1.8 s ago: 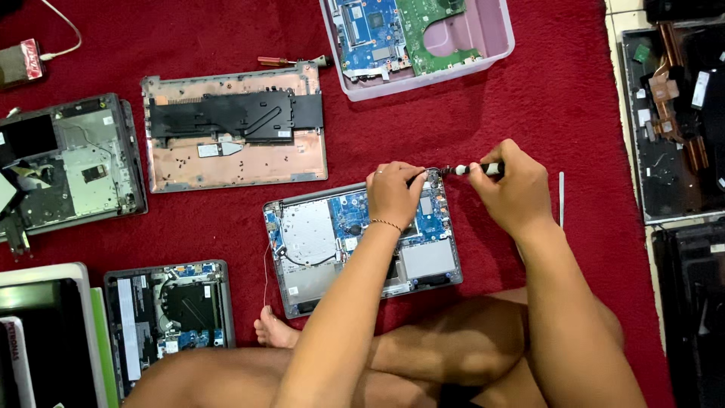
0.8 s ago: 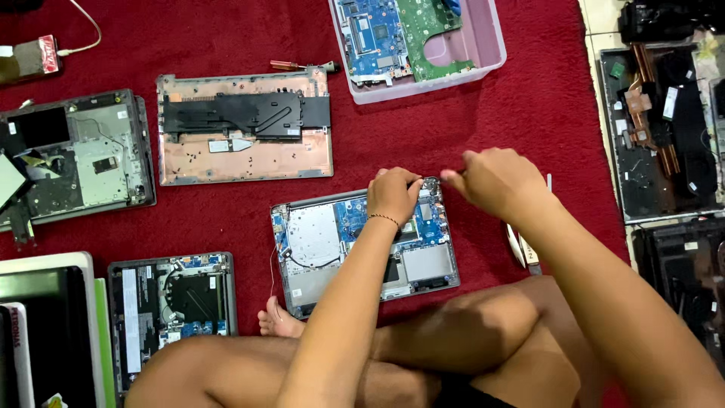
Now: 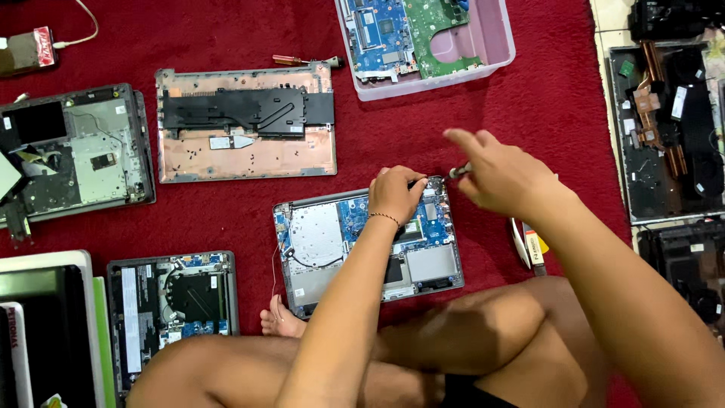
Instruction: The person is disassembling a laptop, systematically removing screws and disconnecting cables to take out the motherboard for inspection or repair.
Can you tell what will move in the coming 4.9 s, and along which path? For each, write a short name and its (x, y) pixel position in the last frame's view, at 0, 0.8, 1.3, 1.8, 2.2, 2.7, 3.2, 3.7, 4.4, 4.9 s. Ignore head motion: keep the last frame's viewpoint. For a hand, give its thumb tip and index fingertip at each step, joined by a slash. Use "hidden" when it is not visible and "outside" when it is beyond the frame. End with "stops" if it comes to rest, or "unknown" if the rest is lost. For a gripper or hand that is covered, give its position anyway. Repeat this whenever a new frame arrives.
black and white precision screwdriver: (461, 171) (463, 171) (464, 170) (467, 172) (485, 177) (499, 195) (482, 196) (477, 193) (450, 188) (451, 192)
left hand: (422, 183)/(423, 178) (422, 182)/(425, 177) (422, 182)/(425, 177) (423, 182)/(426, 177) (425, 186)/(426, 177) (448, 196)/(453, 190) (405, 188)/(409, 183) (395, 184)/(397, 179) stops
right hand: (469, 178)/(450, 137) (470, 181)/(454, 135) (470, 179)/(462, 140) (473, 182)/(471, 146) (493, 185)/(501, 176) (516, 197)/(518, 185) (488, 202)/(493, 192) (480, 196)/(487, 190) (455, 185)/(459, 183) (459, 191)/(468, 193)

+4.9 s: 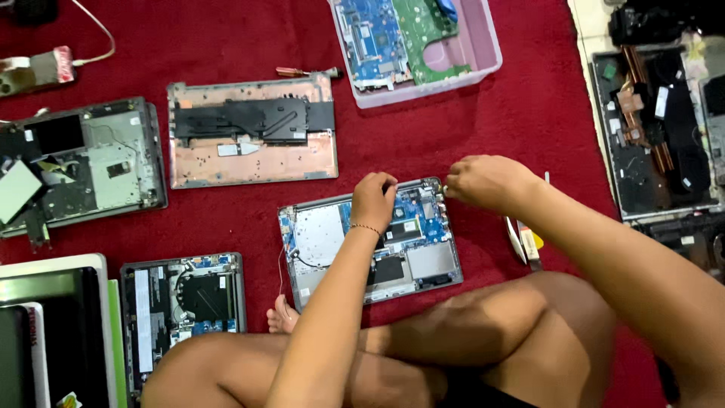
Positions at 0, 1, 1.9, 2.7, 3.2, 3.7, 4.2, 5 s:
black and white precision screwdriver: (446, 189) (444, 186) (445, 186) (445, 186) (452, 184) (476, 190) (486, 205) (416, 218)
left hand: (393, 188)/(394, 182) (366, 183)/(366, 178) (297, 172)/(288, 169) (433, 241)/(431, 217) (429, 203)/(431, 197) (430, 205)/(430, 194) (366, 177)/(360, 192) (281, 164)/(283, 168)
right hand: (454, 188)/(463, 190) (455, 191)/(460, 183) (449, 191)/(451, 175) (453, 186)/(456, 169) (462, 188)/(463, 167) (484, 196)/(492, 186) (486, 205)/(499, 207) (426, 227)/(428, 215)

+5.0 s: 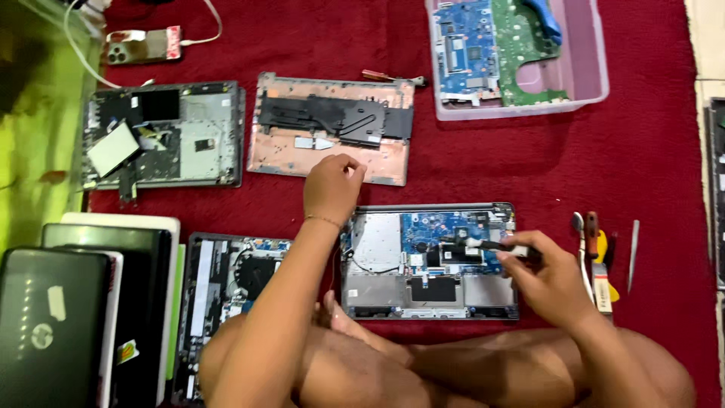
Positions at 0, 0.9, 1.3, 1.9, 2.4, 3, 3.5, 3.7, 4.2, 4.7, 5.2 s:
black and white precision screwdriver: (489, 246) (378, 210) (376, 210) (371, 208) (366, 208) (365, 208) (359, 207) (362, 207) (364, 207) (350, 210) (344, 213)
left hand: (358, 165)/(358, 170) (339, 239)/(340, 242) (364, 251)/(370, 250) (392, 261)/(377, 250) (389, 263)/(377, 244) (390, 263)/(375, 248) (386, 264)/(373, 249) (382, 264)/(372, 246) (384, 263)/(373, 245) (388, 262)/(372, 256) (379, 267)/(368, 253)
right hand: (500, 258)/(502, 245) (378, 215)/(385, 206) (377, 214)/(382, 205) (372, 214)/(380, 207) (366, 212)/(371, 206) (367, 214)/(371, 206) (357, 214)/(364, 207) (361, 212)/(367, 205) (364, 214)/(369, 206) (350, 214)/(356, 210) (353, 210)/(346, 209)

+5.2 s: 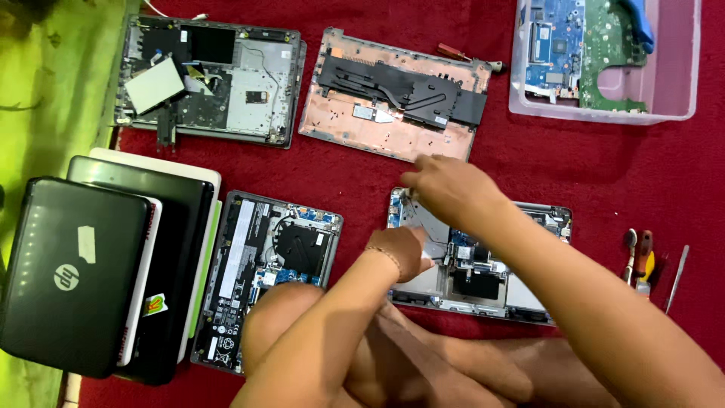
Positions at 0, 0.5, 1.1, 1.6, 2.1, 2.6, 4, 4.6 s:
black and white precision screwdriver: (411, 194) (414, 194) (414, 193) (415, 196) (416, 195) (427, 192) (423, 240) (400, 244)
left hand: (431, 255)/(415, 238) (380, 215)/(376, 209) (390, 203)/(397, 193) (391, 201)/(398, 195) (392, 199)/(401, 194) (397, 200)/(402, 194) (393, 199)/(392, 206) (392, 200)/(391, 207)
right hand: (422, 192)/(414, 189) (420, 191)/(421, 177) (415, 200)/(413, 175) (414, 202)/(415, 178) (420, 202)/(424, 183) (427, 194)/(432, 189) (421, 245)/(428, 236) (414, 259)/(414, 255)

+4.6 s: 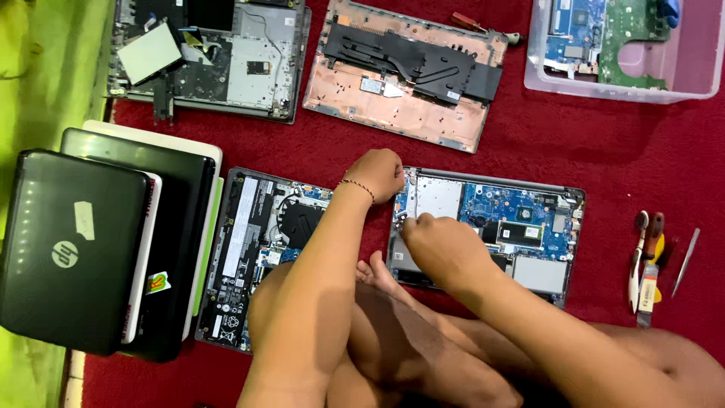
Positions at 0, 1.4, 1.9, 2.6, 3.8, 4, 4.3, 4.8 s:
black and white precision screwdriver: (407, 223) (412, 223) (413, 227) (446, 233) (504, 232) (505, 232) (503, 233) (457, 230)
left hand: (399, 178)/(397, 186) (397, 184)/(396, 192) (398, 186)/(398, 191) (402, 180)/(401, 187) (408, 129)/(409, 124) (425, 126)/(424, 123) (428, 126)/(429, 121) (396, 203)/(400, 192)
right hand: (421, 239)/(421, 235) (425, 242)/(410, 216) (423, 241)/(412, 220) (443, 239)/(447, 231) (521, 240)/(519, 238) (525, 238)/(524, 235) (519, 238)/(518, 241) (448, 260)/(439, 244)

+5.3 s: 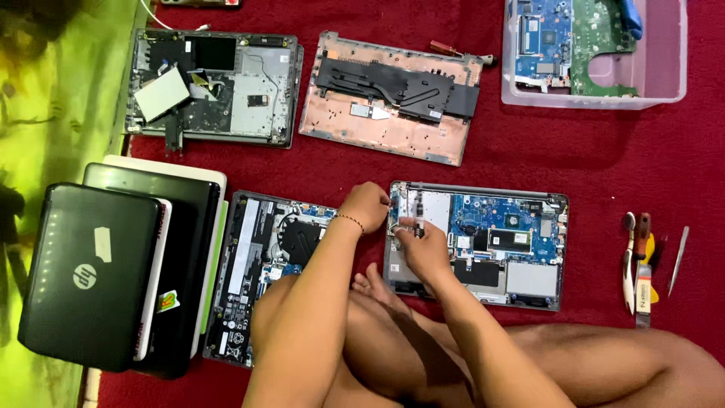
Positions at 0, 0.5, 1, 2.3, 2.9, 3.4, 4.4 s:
black and white precision screwdriver: (419, 218) (416, 213) (410, 208) (456, 190) (495, 103) (477, 112) (552, 244)
small blue circuit board with black cable: (394, 207) (394, 207) (396, 209) (429, 184) (473, 91) (439, 102) (439, 102)
left hand: (386, 210)/(390, 204) (387, 210)/(391, 206) (386, 208)/(389, 209) (386, 202)/(388, 204) (417, 205)/(423, 193) (409, 202)/(415, 194) (434, 246)/(436, 232)
right hand: (392, 239)/(395, 232) (407, 229)/(407, 235) (403, 227)/(404, 231) (425, 200)/(425, 204) (470, 95)/(477, 103) (451, 118)/(449, 123) (547, 260)/(554, 255)

